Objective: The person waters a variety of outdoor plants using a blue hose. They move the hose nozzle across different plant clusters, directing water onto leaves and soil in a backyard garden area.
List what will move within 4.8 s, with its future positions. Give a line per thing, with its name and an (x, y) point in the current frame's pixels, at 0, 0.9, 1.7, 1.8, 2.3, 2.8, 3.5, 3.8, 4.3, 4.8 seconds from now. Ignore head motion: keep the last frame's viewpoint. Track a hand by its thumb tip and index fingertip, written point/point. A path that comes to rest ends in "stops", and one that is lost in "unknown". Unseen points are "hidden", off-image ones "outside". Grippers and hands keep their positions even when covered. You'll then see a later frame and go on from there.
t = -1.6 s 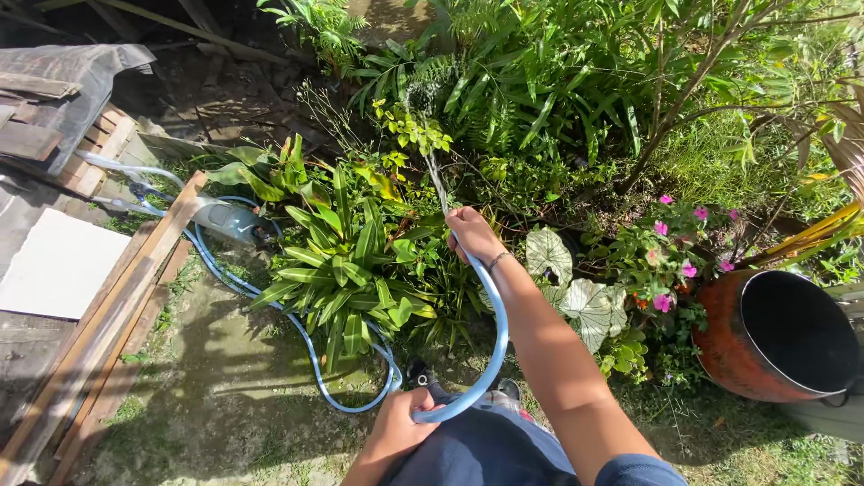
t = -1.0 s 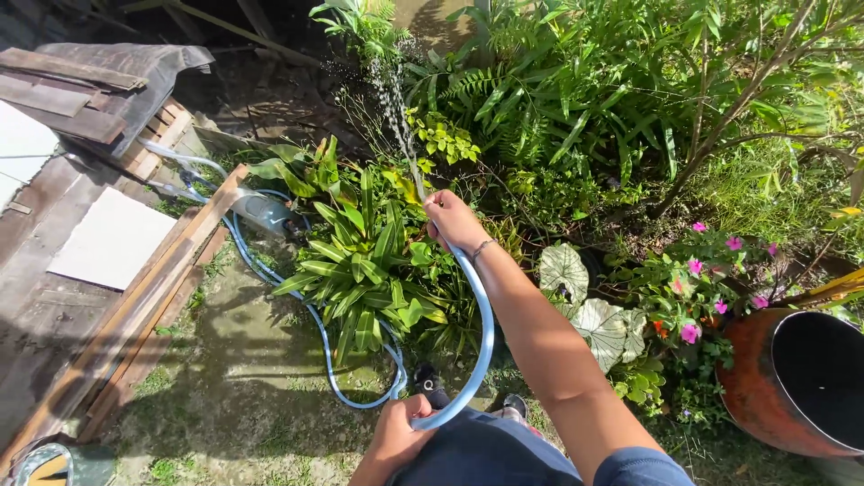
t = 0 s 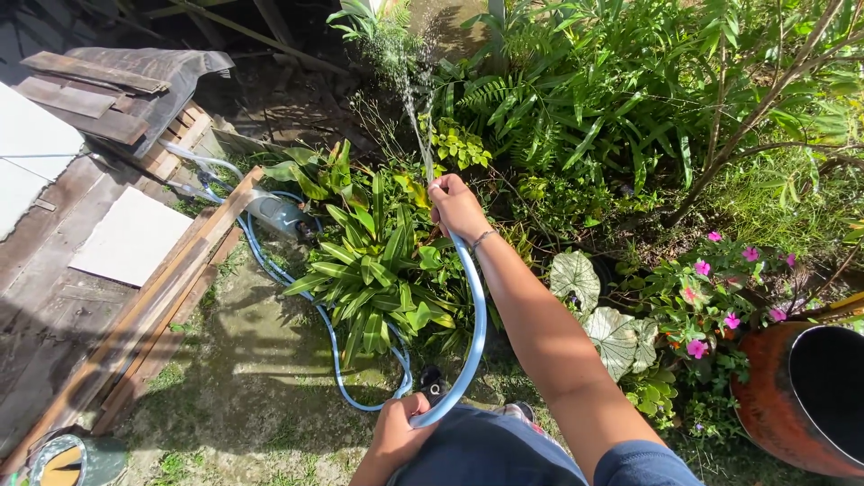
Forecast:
light blue garden hose: (479, 335) (483, 343) (520, 356) (521, 357) (544, 368) (605, 400) (654, 437) (672, 443) (677, 444) (650, 427)
left hand: (441, 415)/(424, 426) (443, 418)/(425, 430) (454, 426)/(438, 429) (454, 429)/(440, 431) (467, 425)/(449, 431) (513, 435)/(497, 434) (538, 451)/(524, 450) (547, 459)/(534, 457) (549, 465)/(536, 465) (532, 453)/(513, 453)
right hand: (431, 187)/(432, 193) (447, 202)/(446, 206) (497, 233)/(495, 237) (495, 236)/(494, 240) (549, 251)/(549, 260) (638, 280)/(631, 282) (714, 310)/(704, 315) (741, 305)/(733, 310) (750, 303)/(740, 306) (742, 264)/(728, 264)

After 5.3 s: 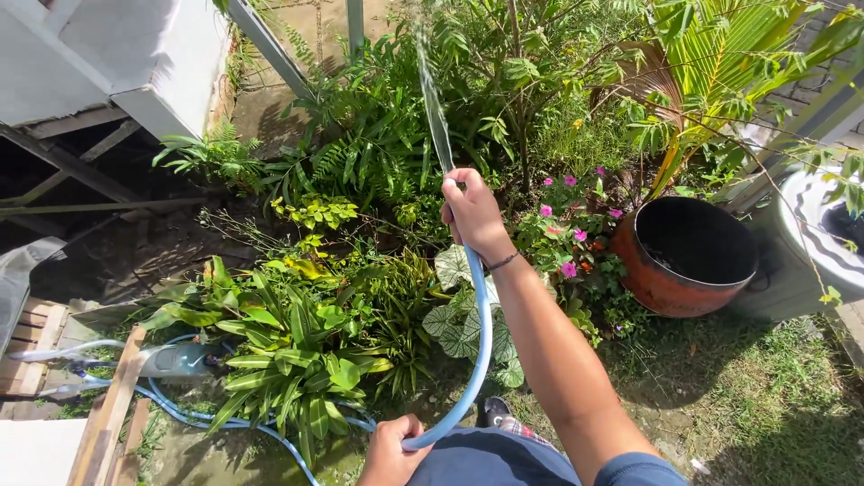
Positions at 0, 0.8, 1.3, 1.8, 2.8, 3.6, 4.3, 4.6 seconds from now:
light blue garden hose: (485, 351) (496, 367) (496, 365) (495, 369) (498, 376) (491, 369) (502, 364) (504, 359)
right hand: (446, 180)/(444, 184) (492, 240)/(487, 245) (487, 228)/(485, 234) (483, 233)/(481, 238) (505, 256)/(499, 259) (498, 208)/(495, 207) (532, 212)/(529, 209) (535, 204)/(531, 206)

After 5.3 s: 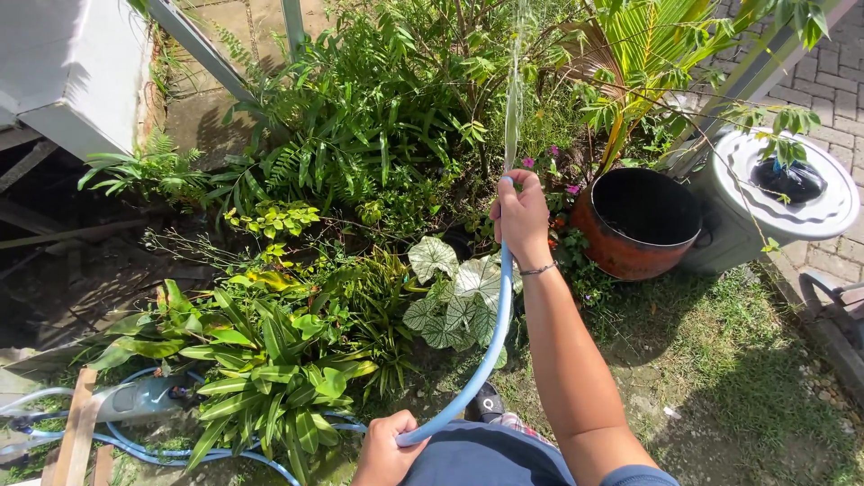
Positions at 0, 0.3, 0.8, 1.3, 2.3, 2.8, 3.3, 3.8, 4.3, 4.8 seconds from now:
light blue garden hose: (498, 342) (493, 350) (493, 351) (493, 362) (491, 422) (511, 430) (526, 375) (503, 371) (480, 370) (474, 355)
left hand: (429, 434)/(408, 444) (425, 442)/(403, 454) (421, 445)/(403, 454) (423, 446)/(403, 457) (431, 472)/(418, 479) (457, 471)/(442, 472) (473, 427)/(465, 426) (456, 426)/(435, 432) (448, 435)/(434, 451) (448, 432)/(434, 445)
right hand: (504, 180)/(502, 181) (492, 213)/(489, 216) (490, 203)/(488, 203) (502, 223)/(497, 228) (496, 311)/(494, 314) (518, 334)/(515, 339) (556, 292)/(550, 293) (510, 288)/(507, 292) (484, 290)/(484, 288) (472, 265)/(475, 269)

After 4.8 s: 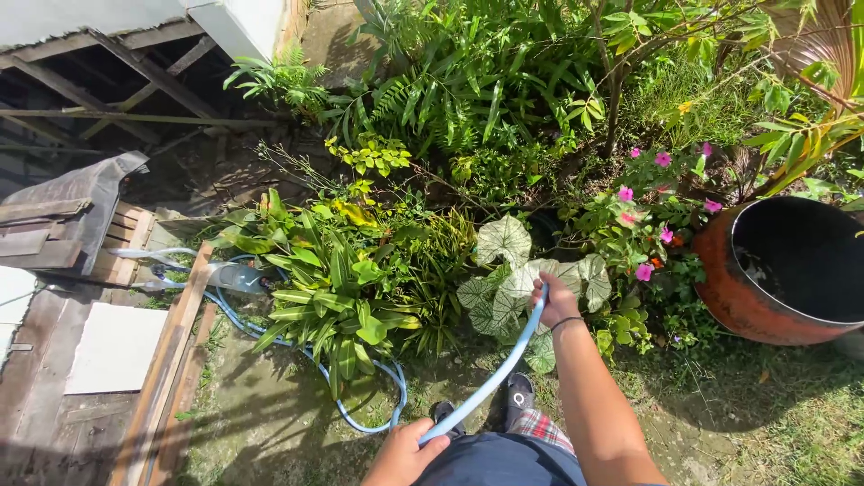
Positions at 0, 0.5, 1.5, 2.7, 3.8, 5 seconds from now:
light blue garden hose: (504, 371) (503, 387) (549, 425) (513, 421) (336, 453) (297, 404)
left hand: (447, 439)/(429, 446) (453, 448)/(435, 451) (486, 441)/(467, 436) (456, 458)/(437, 456) outside (243, 461)/(242, 471)
right hand: (540, 271)/(542, 276) (540, 281)/(542, 275) (604, 337)/(597, 341) (532, 319)/(525, 324) (343, 346)/(347, 352) (314, 331)/(316, 340)

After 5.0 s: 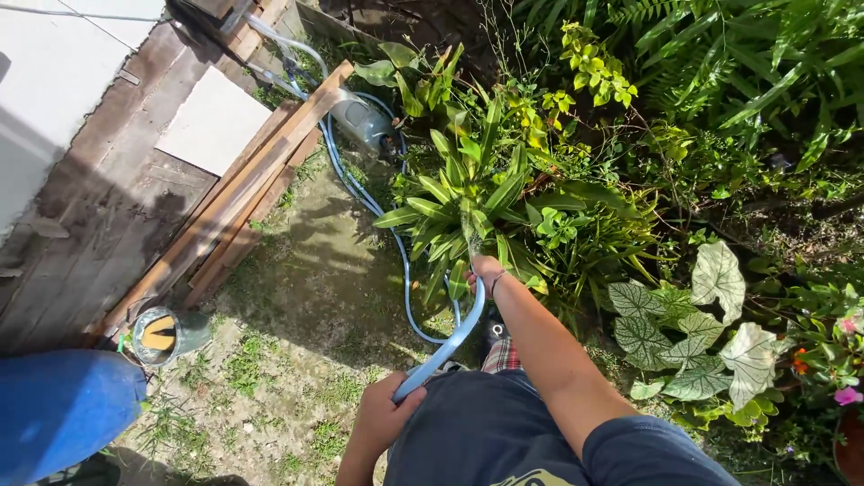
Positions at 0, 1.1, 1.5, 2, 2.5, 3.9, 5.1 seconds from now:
light blue garden hose: (456, 337) (473, 345) (474, 372) (467, 409) (526, 453) outside outside
left hand: (422, 391)/(414, 398) (430, 405)/(423, 405) (422, 433)/(407, 437) (415, 471)/(393, 476) outside/(425, 480) outside outside
right hand: (473, 255)/(469, 264) (486, 236)/(478, 236) (466, 270)/(466, 282) (478, 289)/(473, 293) (574, 352)/(565, 341) outside outside

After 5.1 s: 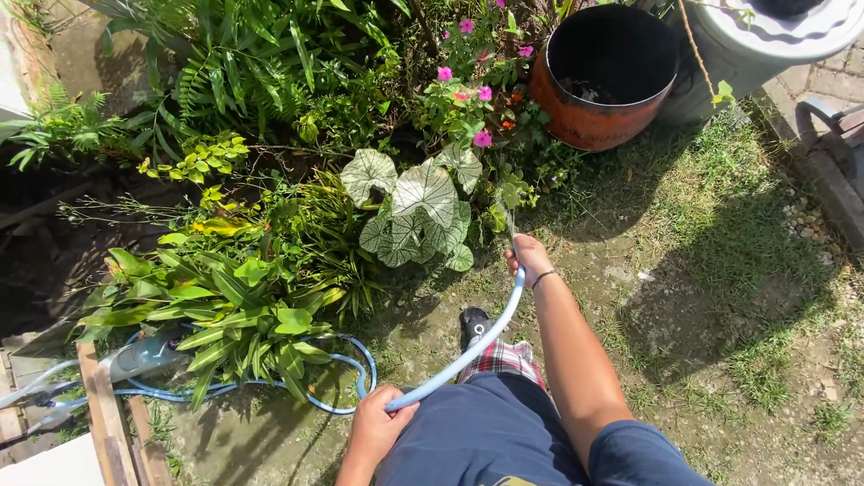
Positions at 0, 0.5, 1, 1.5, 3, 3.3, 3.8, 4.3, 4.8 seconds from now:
light blue garden hose: (481, 346) (481, 340) (475, 350) (479, 359) (495, 347) (485, 334) (475, 359) (445, 370) (400, 391)
left hand: (415, 405)/(402, 412) (415, 408)/(406, 413) (411, 410)/(399, 420) (408, 419)/(393, 430) (428, 407)/(416, 413) (425, 407)/(413, 412) (409, 425)/(396, 433) (393, 455)/(381, 463) outside
right hand: (514, 238)/(510, 241) (510, 206)/(498, 205) (495, 235)/(490, 243) (506, 245)/(498, 242) (521, 223)/(518, 230) (504, 194)/(495, 191) (483, 261)/(475, 268) (406, 263)/(399, 267) (360, 290)/(358, 285)

